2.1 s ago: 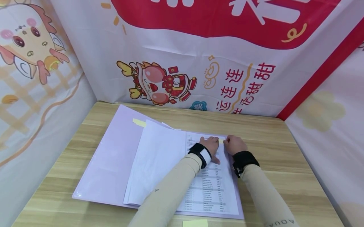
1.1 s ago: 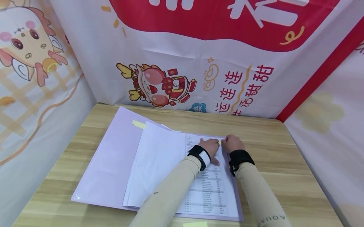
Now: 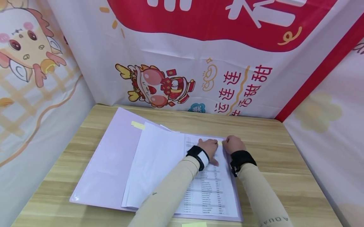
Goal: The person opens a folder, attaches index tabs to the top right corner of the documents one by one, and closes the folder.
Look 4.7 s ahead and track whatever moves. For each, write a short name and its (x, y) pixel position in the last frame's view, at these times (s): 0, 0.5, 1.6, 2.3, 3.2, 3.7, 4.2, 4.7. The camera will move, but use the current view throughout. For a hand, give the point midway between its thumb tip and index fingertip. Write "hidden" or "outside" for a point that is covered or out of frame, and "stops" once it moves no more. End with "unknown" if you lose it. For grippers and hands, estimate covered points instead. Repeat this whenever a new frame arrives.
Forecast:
left hand: (214, 156) (214, 156) (214, 157) (216, 166) (214, 189) (210, 195) (209, 193) (209, 191)
right hand: (223, 144) (221, 145) (222, 145) (224, 145) (227, 154) (231, 173) (233, 184) (227, 185)

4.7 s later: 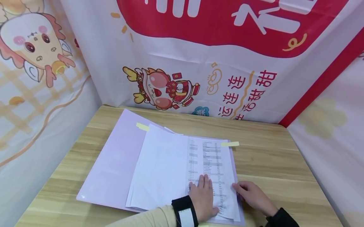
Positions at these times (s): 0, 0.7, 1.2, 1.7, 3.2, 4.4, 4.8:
yellow index tab: (230, 144) (230, 143) (230, 139) (218, 121) (147, 134) stops
printed document page: (212, 175) (211, 176) (209, 174) (205, 164) (162, 175) (163, 172) (163, 172)
left hand: (213, 194) (224, 205) (213, 195) (194, 188) (139, 196) stops
right hand: (230, 189) (228, 181) (227, 173) (208, 159) (173, 162) stops

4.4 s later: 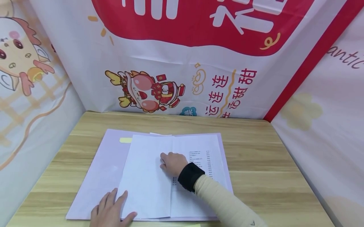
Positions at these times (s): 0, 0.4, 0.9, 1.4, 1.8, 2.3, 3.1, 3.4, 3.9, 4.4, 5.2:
yellow index tab: (191, 226) (191, 226) (191, 226) (191, 226) (191, 226) (187, 226) outside outside (189, 226) (200, 195) (198, 161)
left hand: (131, 202) (129, 200) (134, 192) (165, 185) (176, 196) (177, 202) (177, 202) (178, 202) (178, 200) (179, 190) (186, 157)
right hand: (160, 163) (161, 163) (170, 165) (191, 186) (189, 217) (191, 225) outside outside outside (206, 197) (201, 164)

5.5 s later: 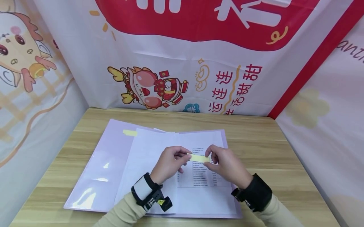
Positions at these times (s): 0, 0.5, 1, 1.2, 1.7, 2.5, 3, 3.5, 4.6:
yellow index tab: (200, 158) (199, 157) (198, 157) (198, 158) (198, 158) (194, 163) (200, 162) (207, 163) (217, 163)
small translucent tab backing: hidden hidden hidden hidden hidden hidden hidden (195, 163) (186, 169)
left hand: (189, 155) (189, 154) (189, 154) (189, 154) (189, 155) (192, 157) (191, 163) (188, 164) (182, 168)
right hand: (203, 161) (203, 159) (202, 159) (202, 159) (201, 157) (200, 159) (203, 160) (211, 163) (222, 163)

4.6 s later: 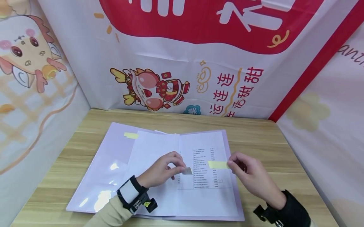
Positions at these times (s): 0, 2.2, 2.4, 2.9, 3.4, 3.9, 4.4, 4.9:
yellow index tab: (218, 165) (217, 162) (222, 153) (226, 137) (224, 135) (220, 144) stops
left hand: (183, 169) (190, 226) (194, 197) (209, 153) (215, 157) (212, 161) stops
right hand: (224, 165) (222, 161) (227, 153) (231, 138) (228, 136) (224, 143) stops

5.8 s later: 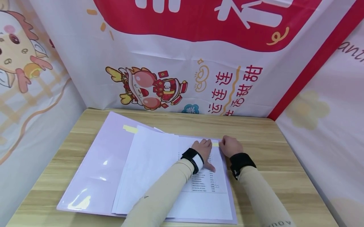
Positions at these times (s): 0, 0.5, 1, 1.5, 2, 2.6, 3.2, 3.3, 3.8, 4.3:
yellow index tab: (216, 144) (213, 144) (213, 144) (214, 144) (215, 144) (215, 144) (215, 143) (215, 143) (217, 141) (221, 132)
left hand: (210, 156) (210, 159) (210, 158) (210, 159) (209, 159) (208, 159) (201, 155) (200, 154) (185, 143) (151, 147)
right hand: (219, 144) (216, 143) (215, 145) (216, 146) (217, 144) (218, 145) (218, 143) (218, 142) (220, 141) (212, 146)

